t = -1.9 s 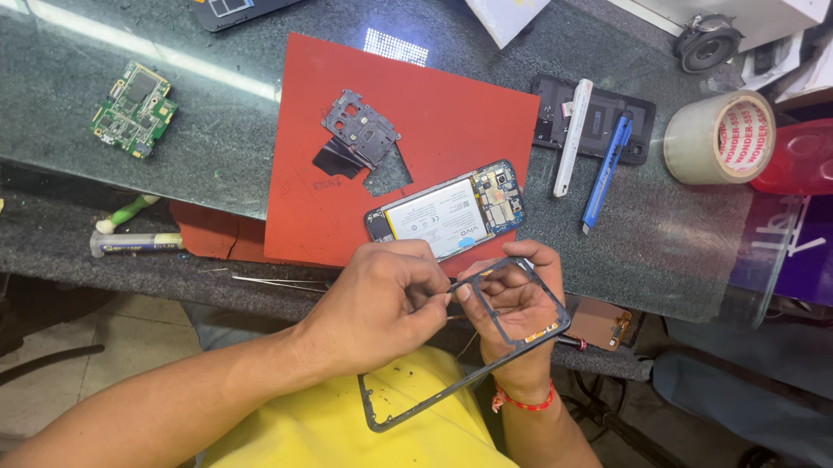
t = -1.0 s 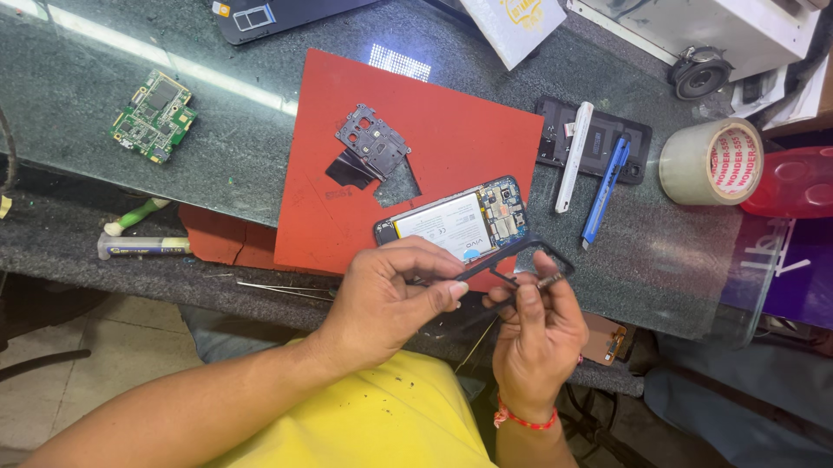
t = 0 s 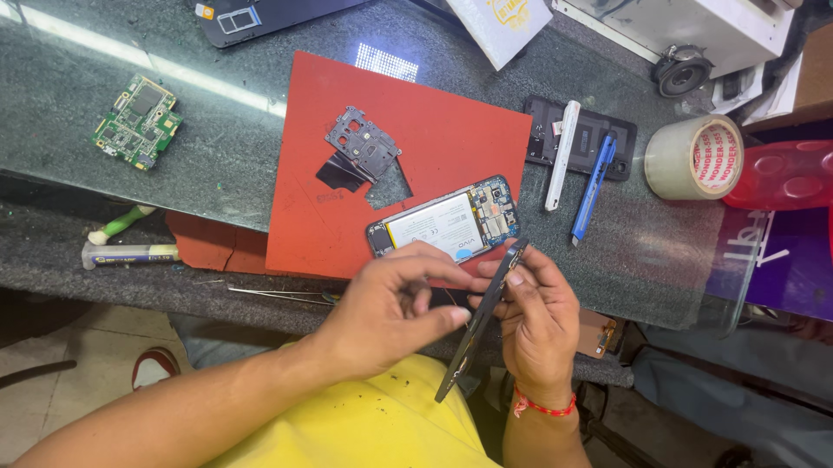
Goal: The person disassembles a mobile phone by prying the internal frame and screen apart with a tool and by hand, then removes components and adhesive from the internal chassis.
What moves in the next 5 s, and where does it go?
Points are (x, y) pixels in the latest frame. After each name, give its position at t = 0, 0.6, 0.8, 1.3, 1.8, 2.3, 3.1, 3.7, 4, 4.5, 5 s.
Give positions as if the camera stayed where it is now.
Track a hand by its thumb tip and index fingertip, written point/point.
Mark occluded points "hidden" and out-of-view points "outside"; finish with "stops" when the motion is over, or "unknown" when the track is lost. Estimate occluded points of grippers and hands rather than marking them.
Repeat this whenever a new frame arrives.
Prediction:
black plastic phone frame: (482, 320) (459, 293) (465, 282) (482, 280) (558, 264) (559, 259) (562, 256) (567, 255) (571, 255) (582, 252) (646, 267)
opened phone with exposed battery: (442, 227) (442, 227) (442, 227) (442, 227) (442, 225) (449, 222) (451, 221) (446, 228) (440, 204) (432, 209) (432, 211)
left hand: (460, 325)/(472, 296) (420, 256)/(424, 250) (411, 246)/(417, 239) (448, 231)/(452, 227) (420, 208)/(410, 174) (449, 263)/(446, 183) (446, 270)/(431, 185) (447, 213)/(441, 181) (424, 209)/(421, 190) (421, 236)/(400, 171) (463, 349)/(451, 341)
right hand: (519, 274)/(510, 246) (473, 264)/(489, 223) (427, 357)/(469, 284) (448, 339)/(465, 298) (508, 308)/(548, 267) (508, 305)/(550, 262) (515, 301)/(562, 254) (523, 301)/(572, 251) (525, 300)/(579, 249) (532, 298)/(592, 248) (585, 309)/(658, 275)

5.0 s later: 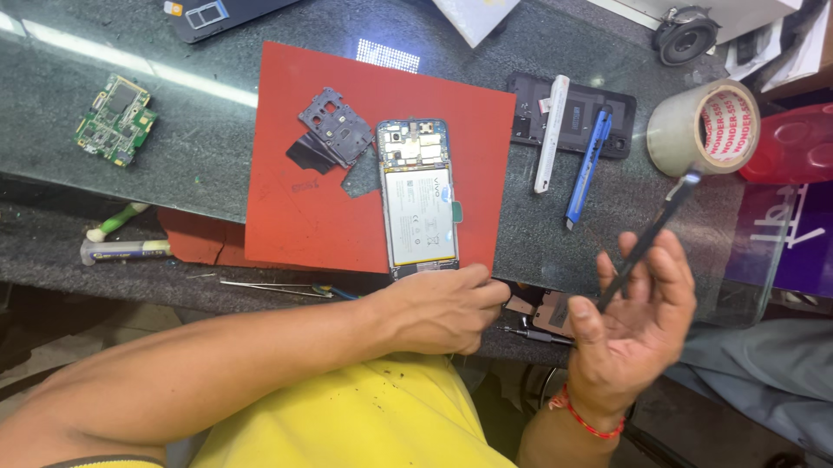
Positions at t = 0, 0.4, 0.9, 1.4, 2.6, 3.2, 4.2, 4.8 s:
black plastic phone frame: (640, 250) (732, 285) (509, 177) (441, 163) (448, 162) (446, 163) (449, 163) (421, 160)
left hand: (456, 340)/(445, 332) (536, 271)/(522, 264) (413, 297)/(422, 271) (347, 244)/(339, 222) (353, 237)/(352, 222) (359, 237)/(359, 223) (353, 223)/(346, 196) (386, 101)/(382, 100)
right hand: (576, 296)/(654, 258) (651, 325)/(755, 300) (469, 251)/(500, 191) (400, 219)/(420, 165) (409, 227)/(415, 166) (412, 231)/(407, 172) (413, 231)/(421, 176) (407, 228)/(408, 167)

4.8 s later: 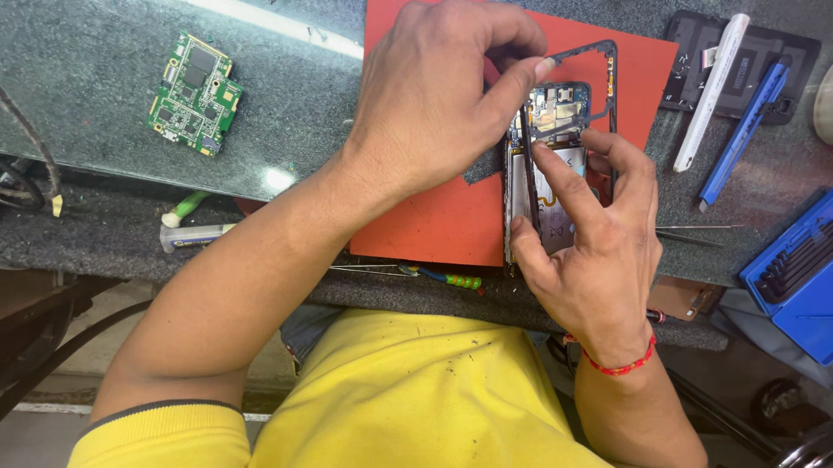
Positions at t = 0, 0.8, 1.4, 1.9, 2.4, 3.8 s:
left hand: (541, 61)/(528, 56) (562, 62)/(546, 53) (564, 64)/(548, 54) (560, 67)/(545, 57) (562, 61)/(544, 55) (557, 53)/(549, 49)
right hand: (523, 222)/(540, 149) (518, 220)/(541, 158) (525, 223)/(540, 152) (522, 218)/(543, 154) (526, 220)/(542, 155) (513, 200)/(542, 148)

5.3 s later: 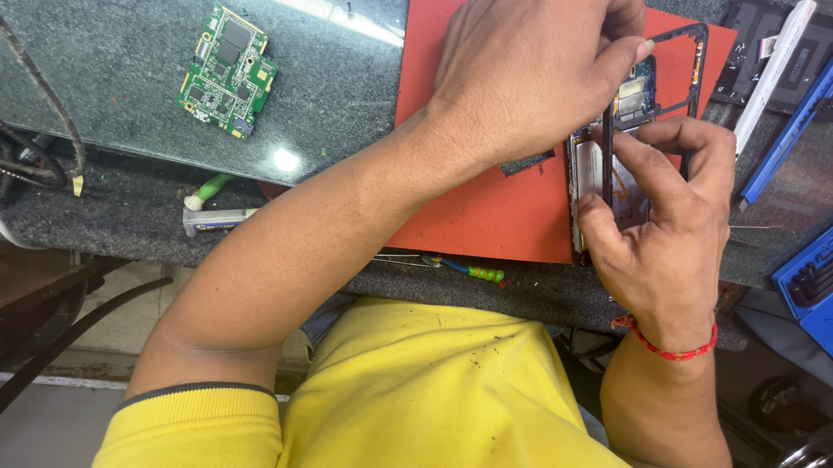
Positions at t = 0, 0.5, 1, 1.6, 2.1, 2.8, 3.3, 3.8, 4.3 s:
black plastic phone frame: (648, 130) (651, 132) (654, 132) (656, 130) (649, 130) (617, 145) (625, 145) stops
black motherboard cover plate: hidden hidden hidden hidden hidden (500, 93) (528, 79) (609, 90) (619, 95)
left hand: (641, 47)/(620, 37) (640, 51)/(622, 38) (638, 52)/(620, 41) (632, 53)/(612, 41) (636, 47)/(617, 32) (476, 113)/(496, 17) (505, 54)/(495, 49) (561, 63)/(565, 64) (560, 59)/(582, 34)
right hand: (592, 199)/(615, 145) (594, 200)/(615, 149) (596, 204)/(606, 147) (593, 195)/(602, 142) (583, 195)/(649, 136) (562, 202)/(661, 153) (561, 202)/(666, 152) stops

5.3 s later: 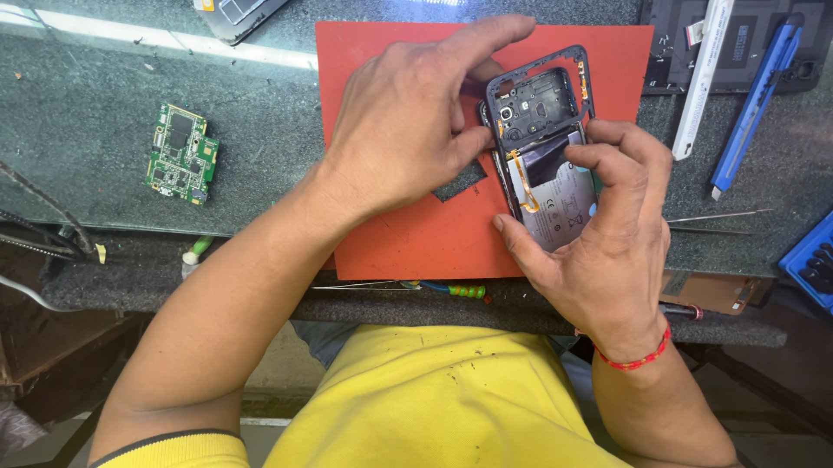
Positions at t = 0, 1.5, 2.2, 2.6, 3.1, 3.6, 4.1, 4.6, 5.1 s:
black plastic phone frame: (547, 149) (550, 151) (555, 148) (552, 140) (542, 136) (543, 149) (554, 163) (550, 166) (547, 164)
left hand: (481, 135)/(521, 14) (454, 201)/(509, 143) (462, 208)/(544, 115) (473, 214)/(551, 123) (458, 252)/(508, 148) (494, 101)/(496, 67) (511, 91)/(514, 84) (533, 81)/(519, 72) (535, 78)/(526, 69)
right hand: (502, 219)/(580, 149) (504, 218)/(590, 141) (504, 214)/(591, 138) (496, 209)/(591, 135) (498, 210)/(597, 133) (495, 211)/(590, 158) (510, 212)/(601, 176) (492, 233)/(599, 157) (499, 220)/(605, 146)

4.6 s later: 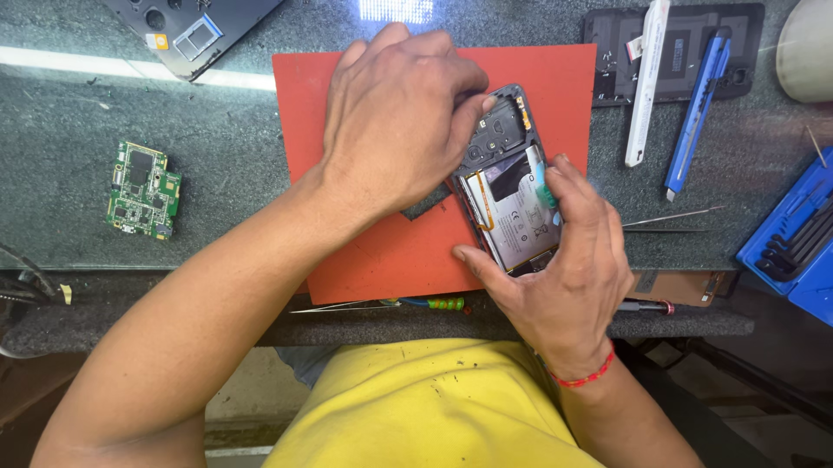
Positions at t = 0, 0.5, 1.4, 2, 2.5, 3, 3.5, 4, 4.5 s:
black plastic phone frame: (510, 182) (508, 180) (527, 182) (531, 182) (540, 204) (539, 223) (463, 313) (470, 318) (495, 294)
opened phone with exposed battery: (510, 185) (508, 182) (530, 185) (534, 185) (543, 208) (542, 227) (464, 321) (471, 324) (496, 299)
black motherboard cover plate: (496, 130) (496, 130) (496, 130) (496, 130) (507, 137) (498, 160) (377, 296) (384, 303) (417, 267)
left hand: (487, 102)/(474, 93) (490, 99)/(481, 90) (511, 98)/(495, 81) (511, 106)/(495, 79) (508, 137)/(496, 106) (509, 164)/(479, 129) (366, 290)/(397, 278) (358, 294)/(405, 280) (385, 303)/(409, 272)
right hand: (461, 248)/(554, 173) (468, 235)/(559, 161) (557, 284)/(591, 270) (570, 252)/(624, 218) (507, 286)/(609, 205) (520, 300)/(614, 216) (553, 306)/(519, 286) (559, 303)/(533, 289) (600, 276)/(570, 261)

